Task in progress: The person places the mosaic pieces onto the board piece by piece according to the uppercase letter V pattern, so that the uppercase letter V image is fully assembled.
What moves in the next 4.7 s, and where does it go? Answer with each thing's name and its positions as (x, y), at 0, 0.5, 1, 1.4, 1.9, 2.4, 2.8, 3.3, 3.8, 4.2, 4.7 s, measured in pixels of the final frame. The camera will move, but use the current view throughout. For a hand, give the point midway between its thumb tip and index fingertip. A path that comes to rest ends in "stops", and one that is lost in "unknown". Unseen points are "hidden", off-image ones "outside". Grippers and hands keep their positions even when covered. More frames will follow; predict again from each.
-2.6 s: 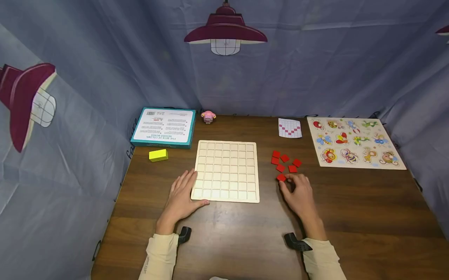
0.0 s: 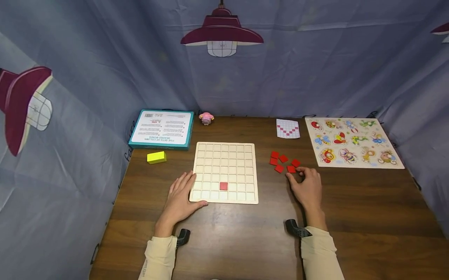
red square mosaic tile: (291, 169) (291, 169) (292, 171) (284, 171) (255, 172) (224, 178) (216, 178) stops
right hand: (298, 173) (300, 173) (301, 174) (293, 172) (262, 174) (230, 179) (221, 179) (220, 179) (239, 173) (285, 171) (286, 172)

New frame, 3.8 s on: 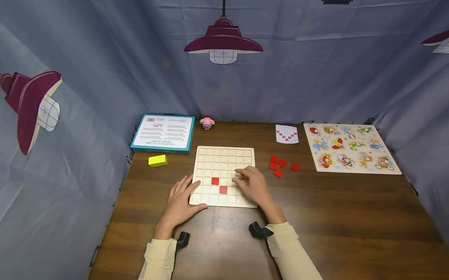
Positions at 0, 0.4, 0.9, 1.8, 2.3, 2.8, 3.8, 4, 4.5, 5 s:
red square mosaic tile: (278, 173) (278, 173) (278, 173) (279, 174) (277, 172) (250, 173) (208, 172) stops
right hand: (239, 176) (284, 175) (285, 175) (286, 176) (282, 176) (257, 176) (213, 174) (213, 173) (238, 170) (298, 168)

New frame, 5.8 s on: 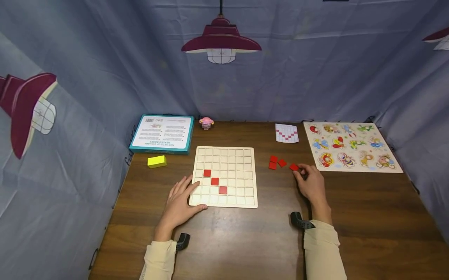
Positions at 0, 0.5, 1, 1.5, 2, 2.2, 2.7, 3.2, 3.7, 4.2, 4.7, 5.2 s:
red square mosaic tile: (295, 167) (295, 167) (295, 167) (286, 167) (239, 163) (225, 163) (204, 165) (200, 165) stops
right hand: (302, 169) (304, 169) (304, 169) (293, 171) (247, 166) (232, 164) (211, 165) (206, 165) (234, 164) (292, 170) (292, 165) (292, 165)

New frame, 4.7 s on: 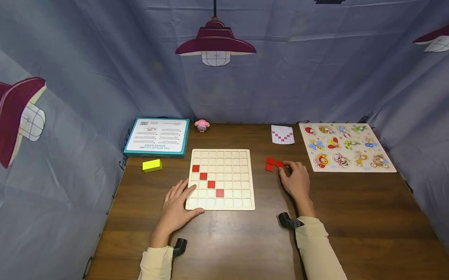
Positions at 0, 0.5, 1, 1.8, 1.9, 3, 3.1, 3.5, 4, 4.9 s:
red square mosaic tile: (279, 164) (281, 165) (282, 166) (246, 183) (240, 183) (228, 184) stops
right hand: (288, 166) (288, 166) (289, 168) (253, 184) (246, 184) (234, 185) (235, 185) (233, 185) (256, 172) (276, 172)

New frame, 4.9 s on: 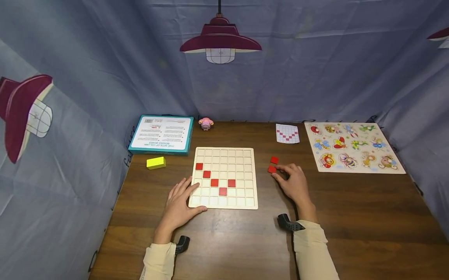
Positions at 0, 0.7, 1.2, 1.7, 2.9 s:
red square mosaic tile: (272, 170) (268, 169) (248, 175) (240, 175) (240, 176)
right hand: (280, 171) (277, 172) (254, 176) (246, 176) (248, 175)

